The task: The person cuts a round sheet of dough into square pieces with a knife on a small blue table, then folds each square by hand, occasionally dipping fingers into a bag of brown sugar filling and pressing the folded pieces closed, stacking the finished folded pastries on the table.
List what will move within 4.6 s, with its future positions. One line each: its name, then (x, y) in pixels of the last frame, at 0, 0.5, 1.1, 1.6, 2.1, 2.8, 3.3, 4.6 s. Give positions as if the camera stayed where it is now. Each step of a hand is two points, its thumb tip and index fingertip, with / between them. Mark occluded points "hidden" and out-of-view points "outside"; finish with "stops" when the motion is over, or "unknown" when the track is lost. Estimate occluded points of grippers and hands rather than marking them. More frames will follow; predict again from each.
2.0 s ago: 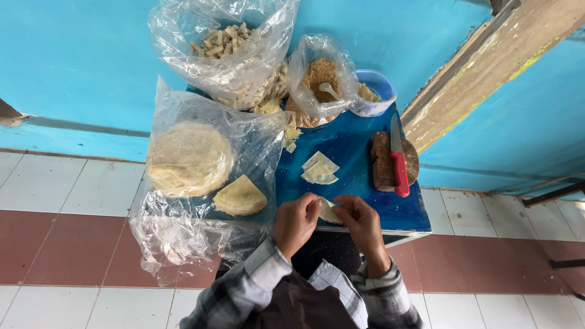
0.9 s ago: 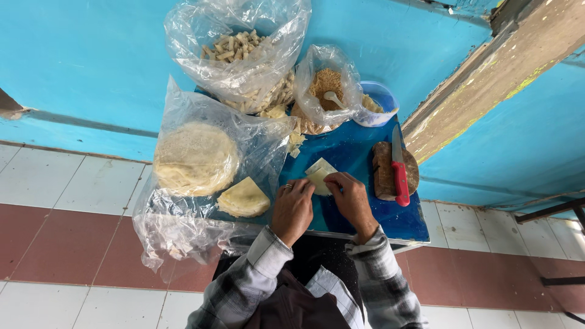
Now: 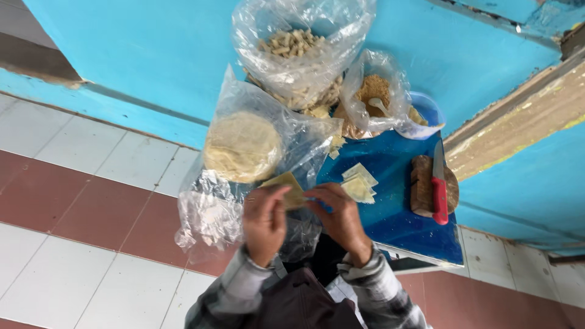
thin dough wrapper wedge: (287, 189) (281, 189) (303, 175) (337, 197) (359, 230) (357, 193) (355, 194) (360, 193)
left hand: (281, 202)/(290, 190) (275, 210)/(279, 198) (277, 210)/(281, 194) (330, 203)/(343, 200) (353, 222)/(364, 217) (350, 192)/(344, 193) (344, 192)/(341, 181) (272, 198)/(275, 187)
right hand: (310, 204)/(310, 193) (293, 190)/(292, 186) (318, 163)/(313, 168) (351, 220)/(345, 207) (363, 230)/(370, 216) (361, 190)/(366, 189) (358, 191)/(365, 189) (313, 199)/(311, 191)

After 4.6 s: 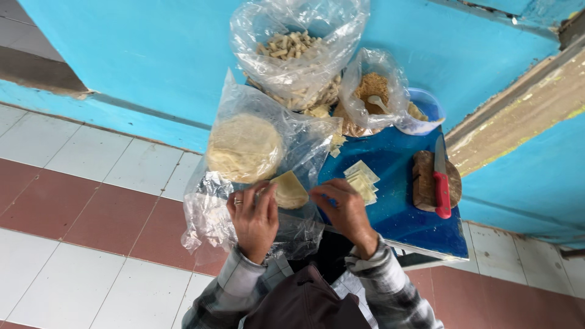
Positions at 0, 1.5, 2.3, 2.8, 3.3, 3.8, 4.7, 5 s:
thin dough wrapper wedge: (289, 191) (357, 192) stops
left hand: (275, 198)/(277, 186) (338, 212)/(343, 199) (338, 215)/(344, 204) (339, 208)/(344, 201) (338, 201)/(344, 194) (343, 203)/(343, 201) (340, 205)/(345, 199) (339, 207)/(348, 199)
right hand: (315, 197)/(313, 189) (367, 211)/(363, 199) (363, 209)/(358, 197) (370, 187)/(369, 184) (365, 210)/(358, 198) (366, 206)/(362, 199) (362, 189)/(364, 187) (363, 185)/(360, 181)

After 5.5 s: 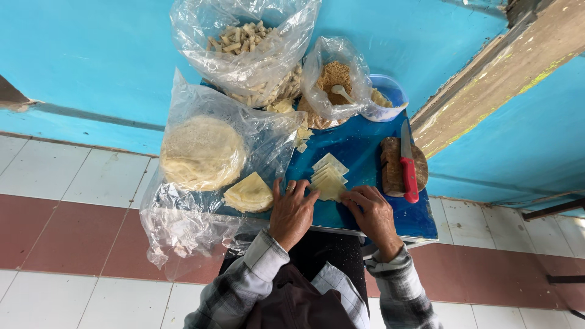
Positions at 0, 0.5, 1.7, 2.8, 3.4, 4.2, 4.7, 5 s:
left hand: (311, 201)/(315, 191) (306, 198)/(308, 192) (312, 203)/(310, 195) (325, 213)/(327, 199) stops
right hand: (347, 201)/(345, 194) (327, 199)/(318, 190) (394, 92)/(376, 92) (383, 130)/(376, 114) (379, 122)/(380, 113) (386, 125)/(388, 117) stops

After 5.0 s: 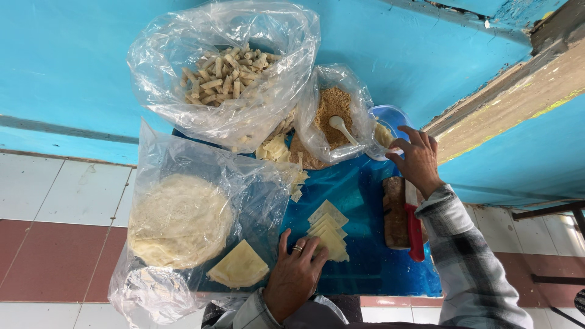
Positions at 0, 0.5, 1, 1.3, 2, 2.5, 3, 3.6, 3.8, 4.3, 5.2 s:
red-handled knife: (411, 208) (411, 208) (411, 208) (411, 208) (411, 208) (411, 208) (411, 208) (409, 214) (409, 214) (421, 188) (428, 217)
right hand: (386, 157)/(390, 146) (378, 208)/(359, 198) (347, 248)/(326, 228) (352, 230)/(324, 211) (365, 233)/(328, 226) (366, 231)/(330, 221) (362, 212)/(328, 201) (383, 169)/(385, 143) (379, 172)/(385, 145) (342, 135)/(344, 126) (358, 126)/(355, 124)

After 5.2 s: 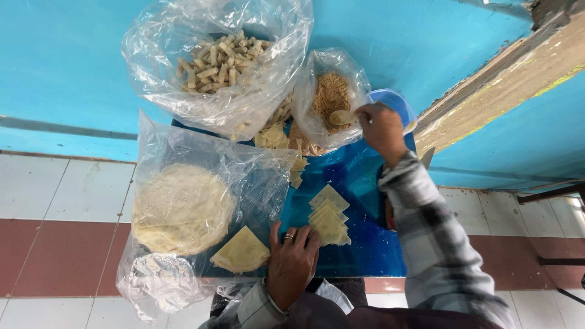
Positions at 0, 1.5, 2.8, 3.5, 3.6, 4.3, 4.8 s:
small white plastic spoon: (347, 117) (339, 235) (373, 192) (339, 126) stops
left hand: (317, 246)/(316, 234) (325, 241)/(321, 216) (326, 242)/(325, 233) (312, 239)/(306, 238) (313, 240)/(306, 240) (311, 241)/(309, 233) (313, 241)/(312, 233)
right hand: (356, 110)/(353, 108) (362, 240)/(350, 227) (394, 202)/(386, 191) (354, 212)/(357, 210) (350, 236)/(356, 232) (344, 243)/(350, 236) (342, 245)/(347, 237)

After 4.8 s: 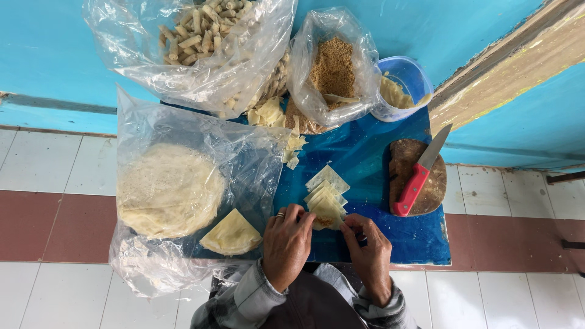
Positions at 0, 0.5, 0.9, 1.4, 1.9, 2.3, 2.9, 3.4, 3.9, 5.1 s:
thin dough wrapper wedge: (326, 216) (325, 216) (325, 217) (325, 216) (326, 215) (326, 216) (323, 211) (326, 204) (324, 205) (327, 199)
left hand: (310, 223)/(309, 214) (311, 221)/(308, 213) (310, 224)/(308, 213) (307, 225)/(308, 214) (318, 224)/(318, 214) (319, 232)/(321, 221) (316, 224)/(318, 213) (321, 215)/(317, 213) (322, 226)/(321, 217) (319, 215)/(319, 206)
right hand: (342, 227)/(348, 219) (340, 228)/(345, 219) (338, 229)/(344, 219) (338, 229)/(343, 219) (335, 228)/(341, 215) (332, 234)/(333, 218) (330, 228)/(328, 215) (329, 218)/(333, 212) stops

